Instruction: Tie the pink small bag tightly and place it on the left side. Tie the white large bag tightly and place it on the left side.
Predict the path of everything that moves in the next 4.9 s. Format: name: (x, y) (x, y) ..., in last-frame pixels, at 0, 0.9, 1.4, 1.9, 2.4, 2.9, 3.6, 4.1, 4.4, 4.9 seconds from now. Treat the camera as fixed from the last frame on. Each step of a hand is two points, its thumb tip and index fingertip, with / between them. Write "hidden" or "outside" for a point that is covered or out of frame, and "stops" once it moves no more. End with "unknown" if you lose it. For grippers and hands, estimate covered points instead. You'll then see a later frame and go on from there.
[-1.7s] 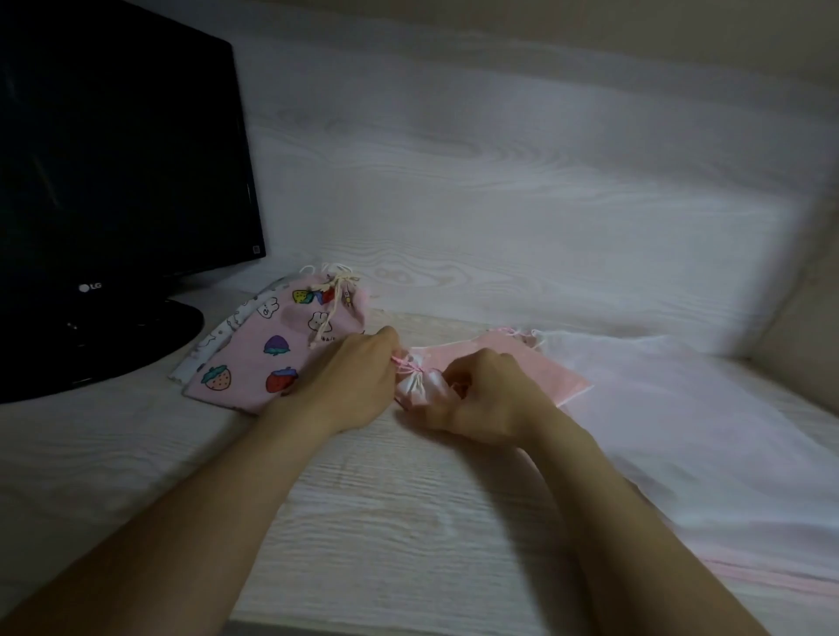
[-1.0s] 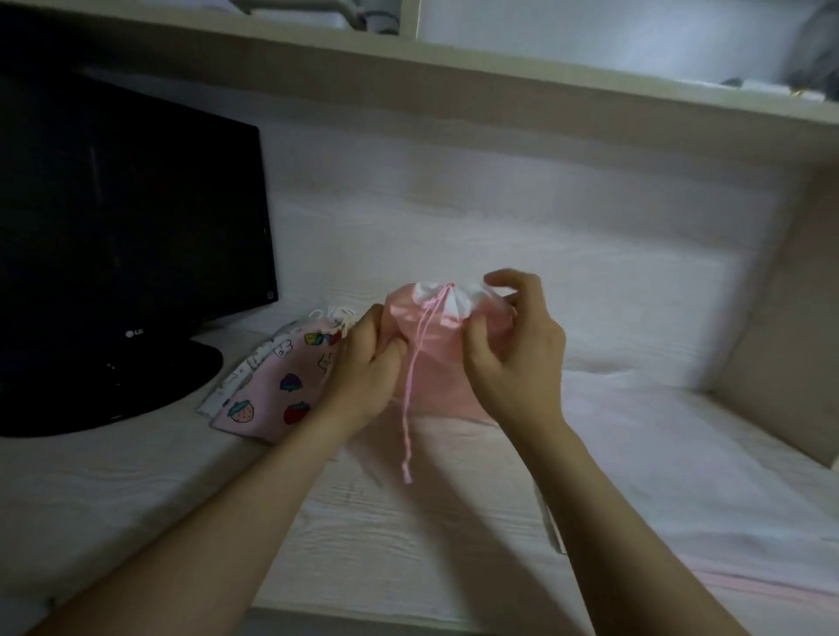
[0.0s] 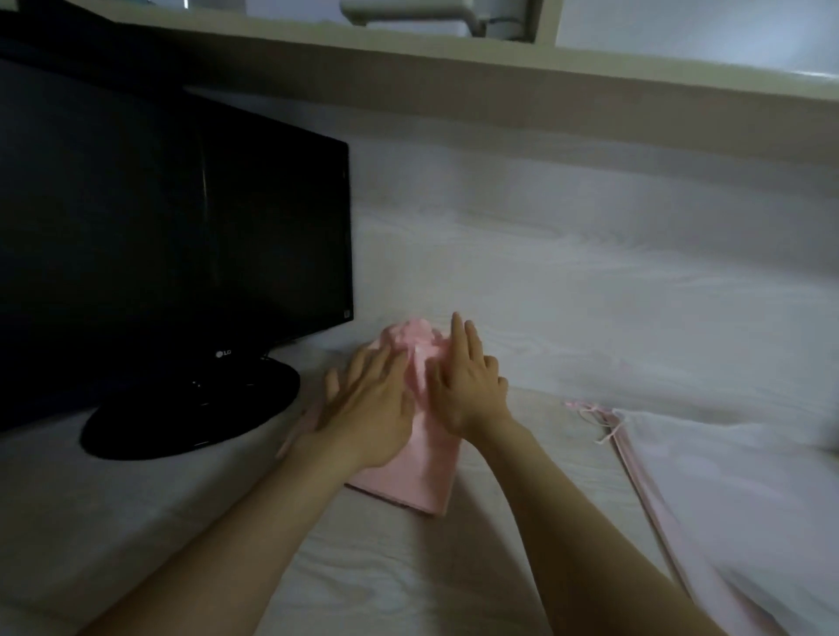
large white drawstring bag: (741, 511) (741, 511) (810, 544) (557, 391) (562, 415) (551, 422) (553, 415) stops
left hand: (404, 388)/(408, 341) (537, 426)/(550, 427) (573, 459)/(586, 457) (508, 410)/(527, 359) (538, 416)/(543, 412) (560, 464)/(545, 472) (520, 461)/(539, 459) (507, 444)/(489, 446) (473, 447)/(495, 409) (495, 408)/(478, 403)
right hand: (433, 359)/(458, 315) (618, 470)/(606, 441) (686, 460)/(674, 436) (638, 447)/(622, 408) (644, 476)/(651, 444) (645, 440)/(649, 441) (578, 509)/(600, 421) (647, 424)/(650, 421) (667, 422)/(659, 414) (689, 441)/(669, 419)

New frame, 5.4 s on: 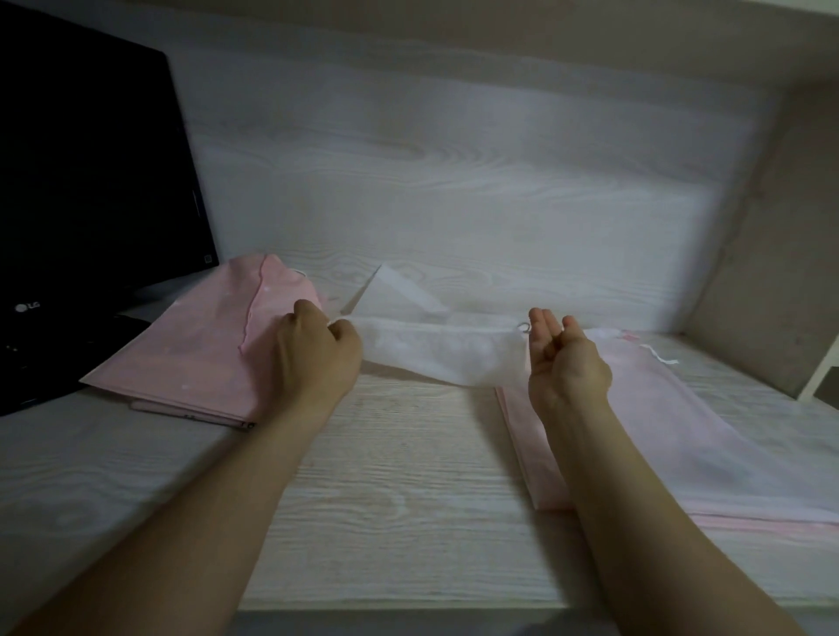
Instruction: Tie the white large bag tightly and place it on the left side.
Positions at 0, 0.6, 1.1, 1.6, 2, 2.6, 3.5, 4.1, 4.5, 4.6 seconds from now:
large white drawstring bag: (422, 334) (418, 332) (422, 329) (421, 328) (424, 331) (418, 334) (409, 328) (391, 324) (393, 332) (400, 332)
left hand: (324, 324)/(317, 332) (345, 318)/(348, 312) (313, 302)/(330, 315) (389, 339)/(365, 374) (322, 330)/(326, 330) (372, 344)/(358, 365) (369, 333)/(381, 325) (419, 356)/(443, 289) (423, 368)/(429, 310) (422, 365)/(425, 335)
right hand: (558, 333)/(556, 321) (514, 346)/(497, 331) (558, 380)/(546, 370) (486, 332)/(499, 355) (527, 330)/(539, 354) (514, 326)/(513, 334) (450, 374)/(438, 380) (447, 344)/(431, 345) (470, 329)/(466, 339) (495, 327)/(494, 333)

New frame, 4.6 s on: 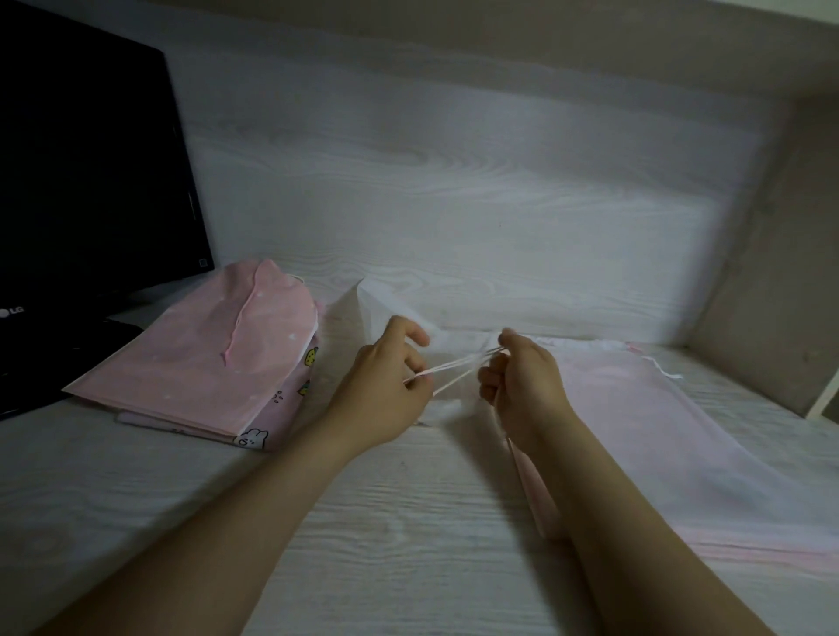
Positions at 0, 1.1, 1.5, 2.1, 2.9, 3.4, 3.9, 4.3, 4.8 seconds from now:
large white drawstring bag: (400, 344) (392, 338) (391, 334) (384, 333) (378, 327) (383, 339) (389, 338) (383, 333) (398, 336)
left hand: (422, 378)/(426, 348) (434, 369)/(439, 374) (424, 356)/(426, 363) (394, 349)/(415, 368) (415, 364)/(419, 358) (390, 311)/(376, 339) (380, 341)/(368, 351) (407, 368)/(368, 362) (370, 369)/(370, 379)
right hand: (498, 340)/(498, 347) (495, 296)/(466, 276) (458, 320)/(435, 315) (402, 372)/(396, 365) (428, 338)/(417, 356) (433, 345)/(431, 358) (429, 345)/(421, 364) (422, 355)/(420, 379) (422, 357)/(427, 377)

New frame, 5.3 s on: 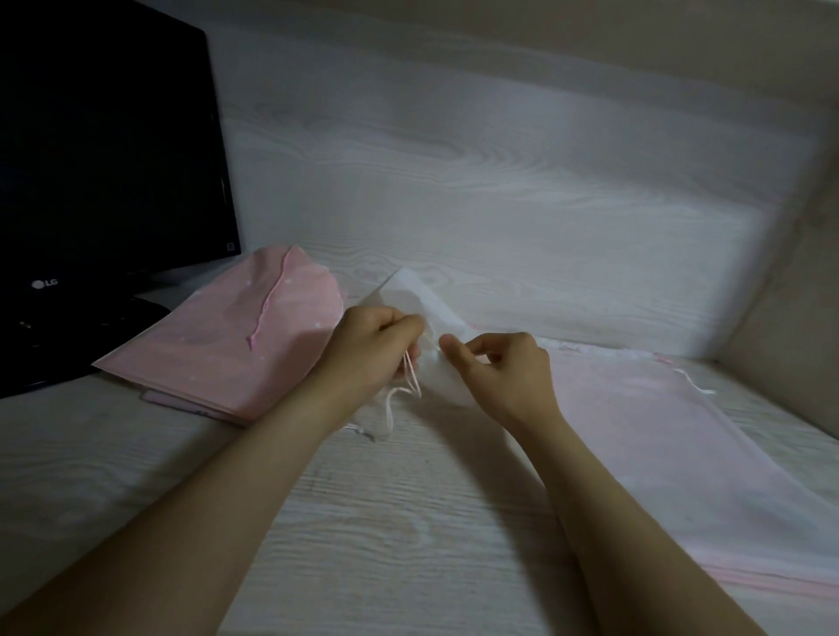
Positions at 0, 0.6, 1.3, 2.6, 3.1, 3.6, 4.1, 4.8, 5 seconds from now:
large white drawstring bag: (422, 334) (423, 331) (420, 321) (445, 340) (442, 334) (435, 331) (432, 326) (431, 327) (439, 328)
left hand: (418, 321)/(418, 353) (411, 299)/(405, 327) (434, 344)/(435, 350) (447, 385)/(442, 403) (443, 366)/(447, 384) (431, 343)/(443, 363) (431, 347)/(442, 361) (436, 380)/(440, 354) (428, 359)/(420, 337)
right hand: (449, 332)/(456, 362) (428, 356)/(445, 385) (441, 344)/(436, 343) (472, 329)/(472, 312) (487, 358)/(475, 316) (446, 335)/(446, 351) (444, 362)/(443, 340) (450, 363)/(431, 363) (433, 352)/(433, 366)

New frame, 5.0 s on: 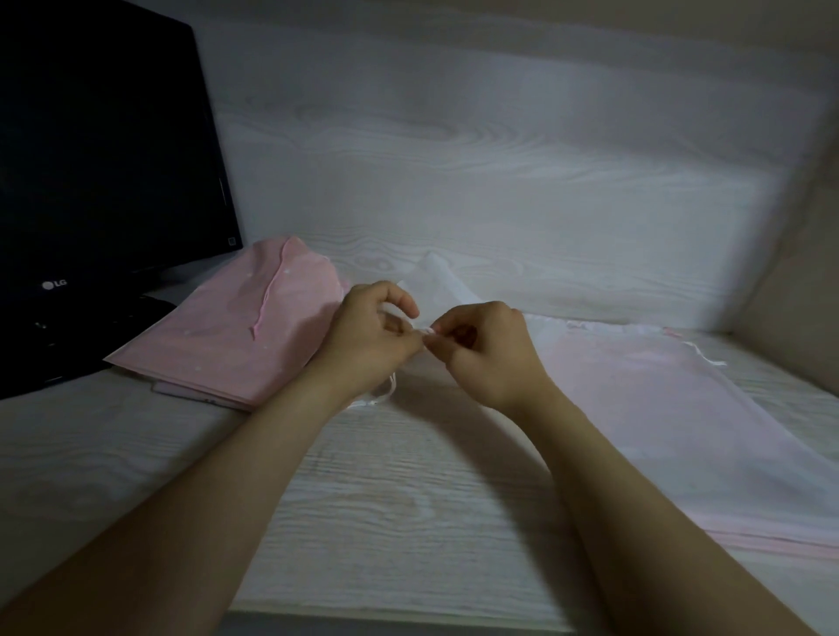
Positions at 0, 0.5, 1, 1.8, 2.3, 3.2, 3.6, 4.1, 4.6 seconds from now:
large white drawstring bag: (435, 308) (437, 315) (435, 318) (426, 325) (428, 323) (440, 298) (436, 320) (257, 352) (240, 333)
left hand: (426, 339)/(417, 318) (428, 338)/(436, 330) (416, 314)/(419, 325) (330, 244)/(334, 269) (382, 330)/(384, 308) (416, 252)/(402, 242) (393, 81)/(390, 142) (248, 163)/(207, 136) (295, 321)/(289, 278)
right hand: (431, 333)/(431, 346) (447, 343)/(438, 350) (447, 325)/(445, 335) (461, 335)/(454, 340) (476, 349)/(464, 348) (488, 250)/(485, 232) (581, 98)/(629, 40) (390, 292)/(370, 245) (336, 326)/(351, 265)

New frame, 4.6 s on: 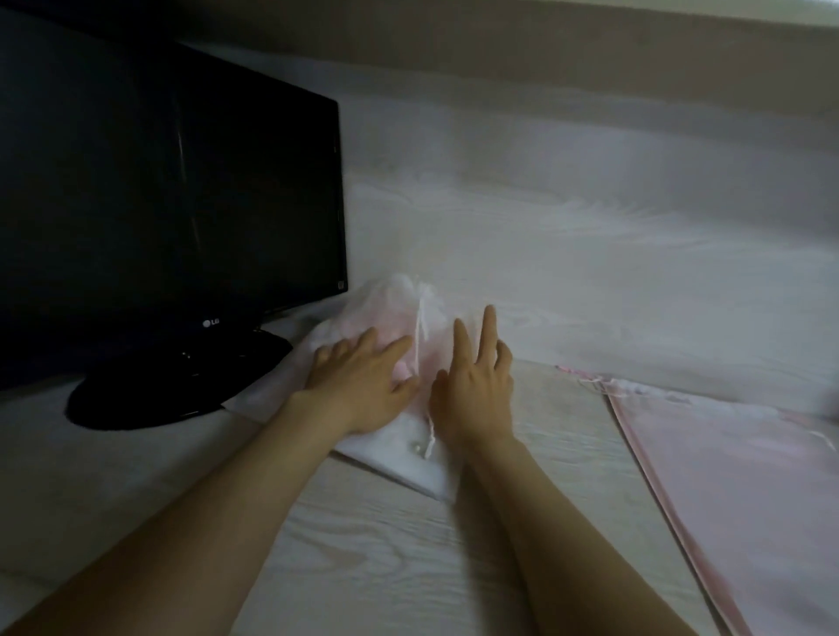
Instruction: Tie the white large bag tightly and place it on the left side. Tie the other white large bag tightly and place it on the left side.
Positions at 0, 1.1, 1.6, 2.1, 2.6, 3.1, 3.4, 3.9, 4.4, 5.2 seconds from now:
large white drawstring bag: (374, 387) (413, 397) stops
large white drawstring bag: (747, 511) (747, 511) (775, 502) (557, 363) (583, 370) (580, 385) (573, 391) (555, 371) (546, 370) (528, 394)
left hand: (413, 376)/(405, 331) (577, 433)/(576, 438) (554, 404)/(555, 396) (513, 357)/(539, 354) (566, 351)/(586, 350) (597, 406)/(587, 403) (593, 422)/(572, 399) (580, 386)/(495, 354) (519, 326)/(477, 381) (435, 314)/(451, 346)
right hand: (446, 382)/(463, 323) (650, 444)/(645, 426) (661, 406)/(657, 351) (646, 399)/(627, 352) (666, 388)/(664, 401) (648, 403)/(648, 362) (656, 357)/(644, 352) (716, 360)/(697, 371) (734, 398)/(713, 391) (754, 426)/(724, 395)

